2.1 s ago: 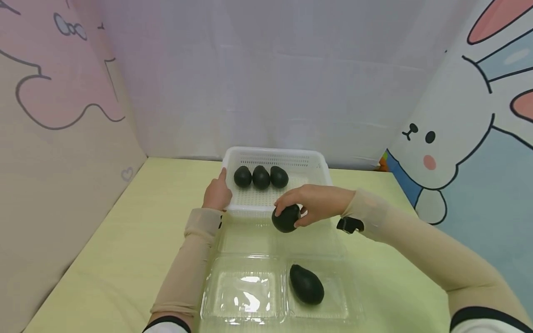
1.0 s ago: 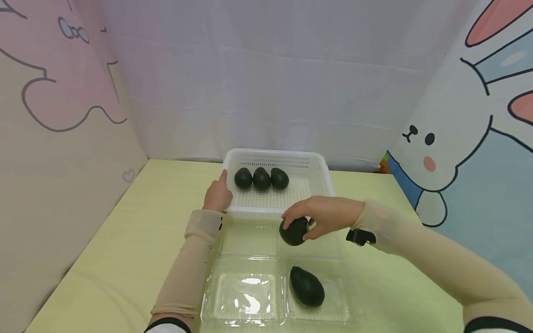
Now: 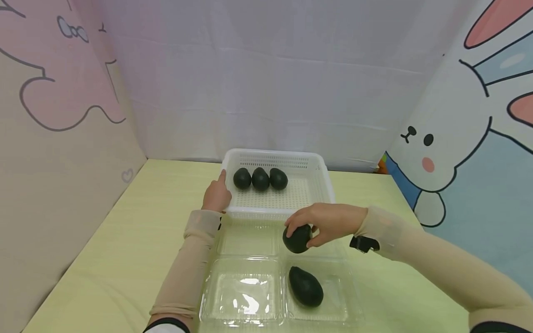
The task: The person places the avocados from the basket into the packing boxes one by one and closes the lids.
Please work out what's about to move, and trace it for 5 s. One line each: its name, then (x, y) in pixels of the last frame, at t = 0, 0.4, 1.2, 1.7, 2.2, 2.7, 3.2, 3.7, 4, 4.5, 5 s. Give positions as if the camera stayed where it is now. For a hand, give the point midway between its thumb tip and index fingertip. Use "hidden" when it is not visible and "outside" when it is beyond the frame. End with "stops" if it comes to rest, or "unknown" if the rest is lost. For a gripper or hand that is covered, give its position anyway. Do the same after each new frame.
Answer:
dark green avocado: (297, 239) (301, 241) (305, 251) (309, 258) (313, 263) (319, 268) (320, 274) (319, 276) stops
right hand: (296, 243) (299, 246) (304, 255) (307, 262) (310, 267) (317, 270) (319, 278) (317, 280) (315, 280) (314, 280) (314, 269)

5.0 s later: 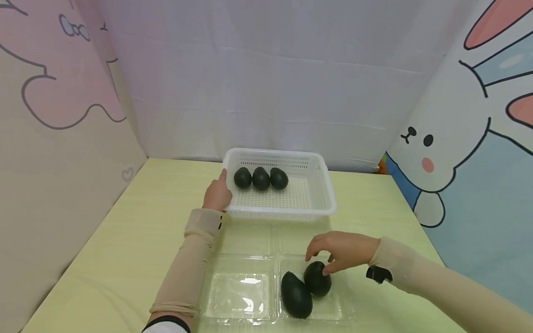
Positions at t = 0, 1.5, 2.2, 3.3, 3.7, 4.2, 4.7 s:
right hand: (314, 268) (296, 219) (291, 196) (289, 181) (285, 182) (282, 180) (279, 181)

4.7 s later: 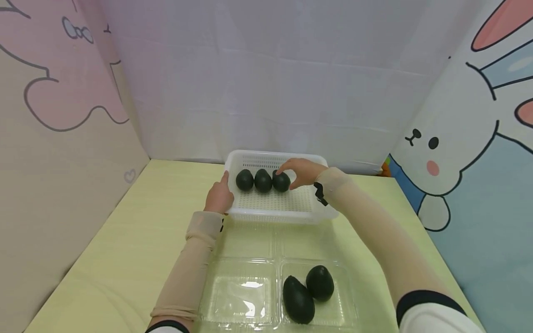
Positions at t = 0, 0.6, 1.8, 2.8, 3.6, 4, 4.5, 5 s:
dark green avocado: (281, 181) (280, 180) (280, 183) (284, 189) stops

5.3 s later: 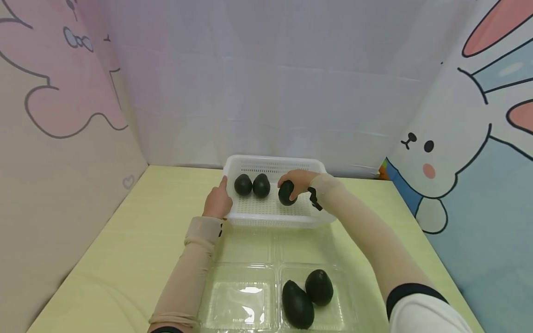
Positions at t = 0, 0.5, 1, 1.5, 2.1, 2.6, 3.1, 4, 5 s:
dark green avocado: (287, 192) (287, 189) (290, 190) (292, 191) (299, 190) (304, 192) (306, 195) (310, 201) (314, 213)
right hand: (283, 193) (284, 191) (287, 192) (288, 193) (296, 192) (301, 195) (303, 197) (307, 205) (312, 217)

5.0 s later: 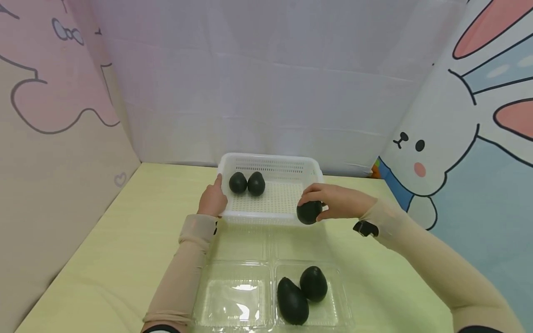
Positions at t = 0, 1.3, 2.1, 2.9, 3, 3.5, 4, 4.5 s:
dark green avocado: (309, 211) (312, 226) (317, 242) (313, 256) (314, 260) (316, 280) (322, 292) (322, 306)
right hand: (307, 215) (309, 231) (315, 247) (313, 265) (314, 269) (316, 286) (319, 298) (320, 311)

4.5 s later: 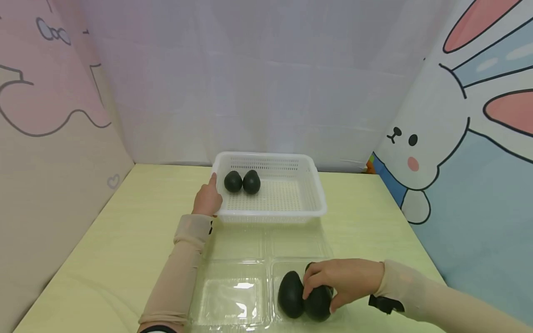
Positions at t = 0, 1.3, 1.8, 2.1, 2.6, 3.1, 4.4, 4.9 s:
right hand: (317, 307) (314, 308) (310, 309) (312, 282) (315, 242) (306, 227) (287, 210) (278, 204)

